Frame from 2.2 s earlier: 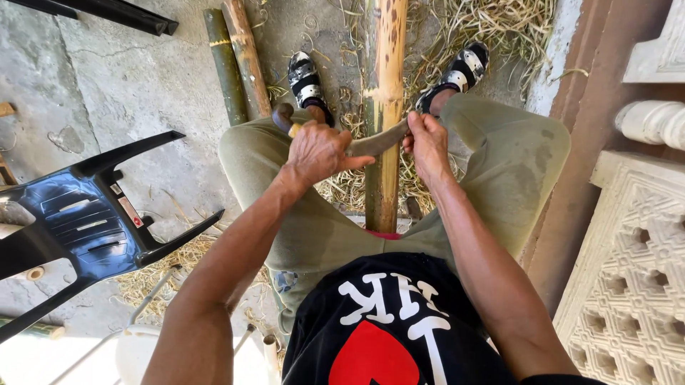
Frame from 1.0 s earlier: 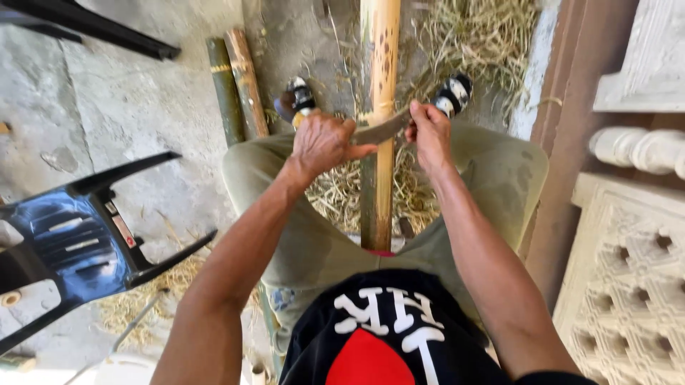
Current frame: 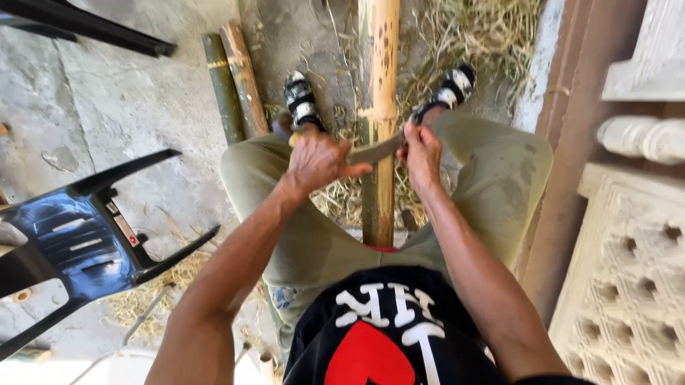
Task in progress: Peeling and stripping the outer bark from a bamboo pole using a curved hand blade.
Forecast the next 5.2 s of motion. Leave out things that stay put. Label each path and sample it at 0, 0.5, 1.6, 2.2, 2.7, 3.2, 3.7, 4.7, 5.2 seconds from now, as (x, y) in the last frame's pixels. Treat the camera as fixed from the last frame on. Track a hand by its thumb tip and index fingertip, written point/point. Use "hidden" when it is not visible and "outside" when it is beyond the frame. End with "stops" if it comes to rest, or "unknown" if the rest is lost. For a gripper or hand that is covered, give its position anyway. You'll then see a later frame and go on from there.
curved hand blade with wooden handle: (356, 156) (358, 162) (354, 166) (357, 155) (360, 131) (357, 141) (357, 125) (355, 136) (357, 146)
left hand: (367, 173)/(335, 161) (370, 173)/(337, 160) (367, 176)/(335, 166) (369, 169)/(340, 155) (371, 147)/(343, 133) (369, 149)/(336, 137) (370, 146)/(337, 132) (370, 152)/(337, 136) (370, 155)/(340, 143)
right hand: (408, 127)/(402, 138) (410, 126)/(404, 137) (407, 131)/(401, 140) (405, 128)/(398, 136) (406, 115)/(400, 124) (408, 106)/(397, 114) stops

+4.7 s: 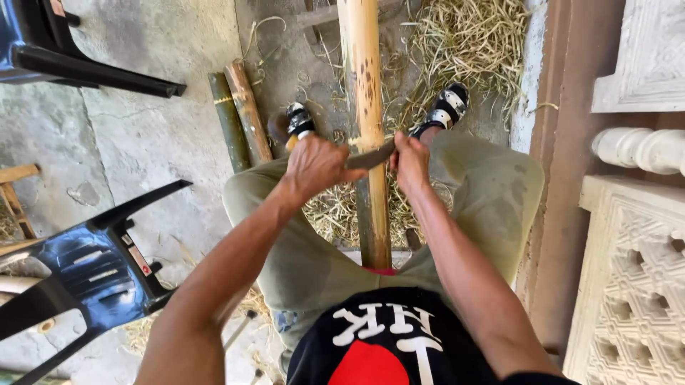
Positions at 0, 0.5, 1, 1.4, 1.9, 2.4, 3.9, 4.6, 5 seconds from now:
curved hand blade with wooden handle: (352, 163) (355, 172) (353, 170) (328, 157) (311, 176) (349, 170) (347, 194) (322, 184) (325, 182)
left hand: (366, 179)/(334, 165) (366, 182)/(337, 172) (364, 188)/(334, 173) (333, 157)/(331, 158) (314, 193)/(327, 201) (351, 184)/(352, 196) (349, 211)/(351, 224) (324, 201)/(320, 213) (326, 195)/(315, 204)
right hand: (397, 138)/(392, 145) (398, 134)/(393, 142) (398, 134)/(394, 145) (409, 112)/(406, 120) (434, 111)/(433, 112) (397, 127)/(398, 123) (394, 149)/(398, 149) (324, 149)/(336, 165) (335, 140)/(345, 160)

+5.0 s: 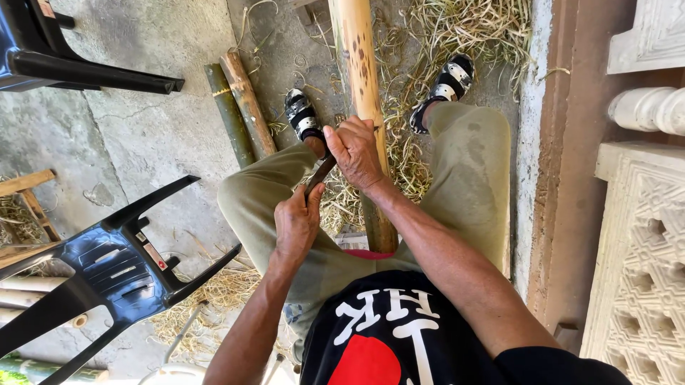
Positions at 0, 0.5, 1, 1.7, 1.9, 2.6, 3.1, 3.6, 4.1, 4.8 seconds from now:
curved hand blade with wooden handle: (320, 173) (315, 175) (317, 165) (311, 159) (312, 159) (310, 156) (303, 150) (307, 148) (293, 187) (264, 195)
left hand: (322, 186)/(313, 196) (314, 185)/(309, 201) (318, 176)/(309, 189) (311, 171)/(306, 187) (313, 169)/(305, 185) (308, 167)/(302, 185) (305, 162)/(297, 184) (305, 162)/(295, 179) (292, 201)/(289, 222) (268, 208)/(275, 223)
right hand: (326, 130)/(339, 150) (320, 130)/(334, 151) (325, 117)/(337, 140) (324, 113)/(335, 139) (327, 110)/(340, 136) (325, 110)/(338, 138) (329, 110)/(338, 143) (330, 102)/(339, 130) (362, 145)/(361, 147) (399, 197)/(414, 204)

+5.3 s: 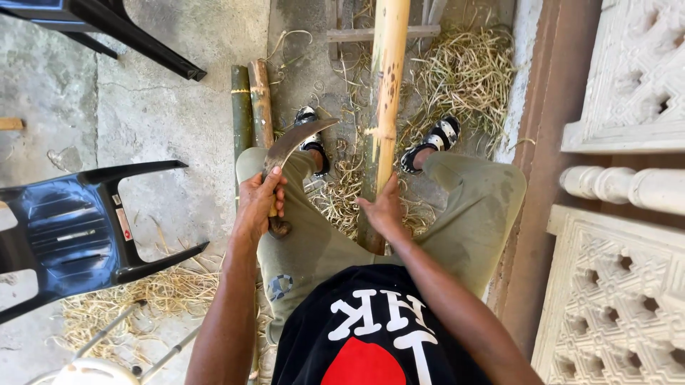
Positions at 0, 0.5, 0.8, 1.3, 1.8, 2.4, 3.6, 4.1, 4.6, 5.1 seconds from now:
curved hand blade with wooden handle: (276, 156) (249, 158) (257, 163) (246, 169) (263, 180) (305, 138) (365, 75) (367, 131) (356, 217) (368, 45)
long partly peeled bamboo pole: (382, 122) (374, 117) (372, 126) (372, 110) (372, 120) (375, 125) stops
left hand: (279, 169)/(282, 182) (255, 177)/(263, 183) (259, 183)/(268, 190) (265, 191)/(265, 198) (267, 199)/(276, 215) (300, 150)/(295, 170) (366, 77)/(351, 85) (364, 134)/(350, 141) (351, 211)/(335, 214) (364, 53)/(351, 56)
right hand: (356, 195)/(386, 174) (348, 185)/(382, 178) (350, 193)/(374, 183) (351, 181)/(381, 175) (348, 181)/(380, 176) (435, 147)/(438, 146) (395, 76)/(412, 85) (394, 135)/(414, 140) (384, 217)/(398, 224) (397, 50)/(409, 56)

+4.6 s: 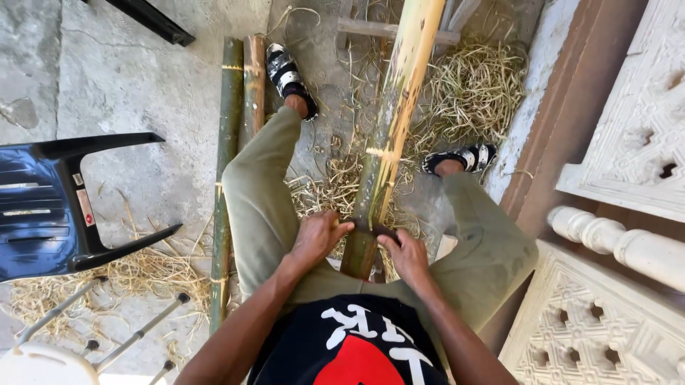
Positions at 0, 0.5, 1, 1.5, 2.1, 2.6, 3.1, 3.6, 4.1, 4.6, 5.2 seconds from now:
curved hand blade with wooden handle: (356, 224) (396, 42) (392, 100) (377, 179) (395, 69) (402, 75) (385, 146) (382, 137) (409, 48) (390, 127) (370, 189)
left hand: (354, 220)/(336, 219) (391, 51)/(376, 50) (393, 104)/(378, 100) (371, 186)/(358, 182) (390, 78)/(374, 74) (401, 82)/(385, 76) (384, 159)/(370, 153) (380, 144)/(366, 139) (408, 57)/(392, 52) (388, 138)/(375, 132) (372, 191)/(360, 179)
right hand: (384, 227)/(397, 235) (427, 55)/(438, 63) (424, 111)/(436, 119) (402, 188)/(415, 195) (423, 82)/(431, 90) (430, 83)/(441, 91) (412, 160)/(426, 166) (411, 151)/(414, 154) (441, 59)/(447, 68) (418, 139)/(427, 144) (392, 206)/(400, 214)

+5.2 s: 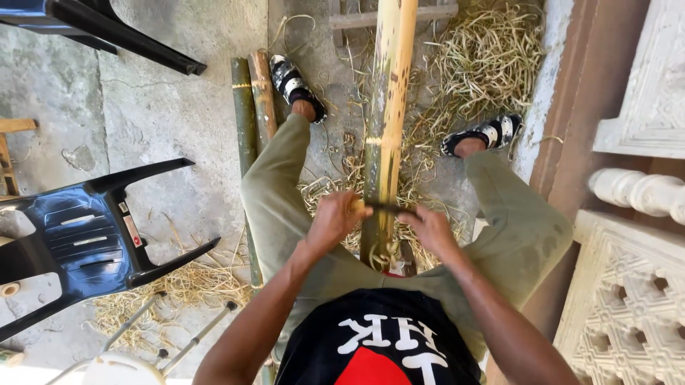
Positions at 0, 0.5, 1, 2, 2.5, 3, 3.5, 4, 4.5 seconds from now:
curved hand blade with wooden handle: (372, 205) (386, 19) (387, 114) (378, 112) (382, 167) (378, 168) (386, 178) (376, 173) (379, 232)
left hand: (371, 209)/(358, 198) (384, 30)/(365, 22) (384, 121)/(365, 117) (373, 125)/(355, 119) (380, 176)/(363, 171) (374, 183)/(359, 175) (382, 190)/(368, 181) (373, 184)/(357, 176) (372, 235)/(359, 224)
right hand: (400, 218)/(411, 224) (411, 33)/(425, 34) (410, 123)/(424, 122) (402, 123)/(409, 120) (404, 172)/(411, 173) (402, 181)/(404, 180) (406, 187)/(407, 190) (403, 178)/(412, 184) (404, 236)/(414, 244)

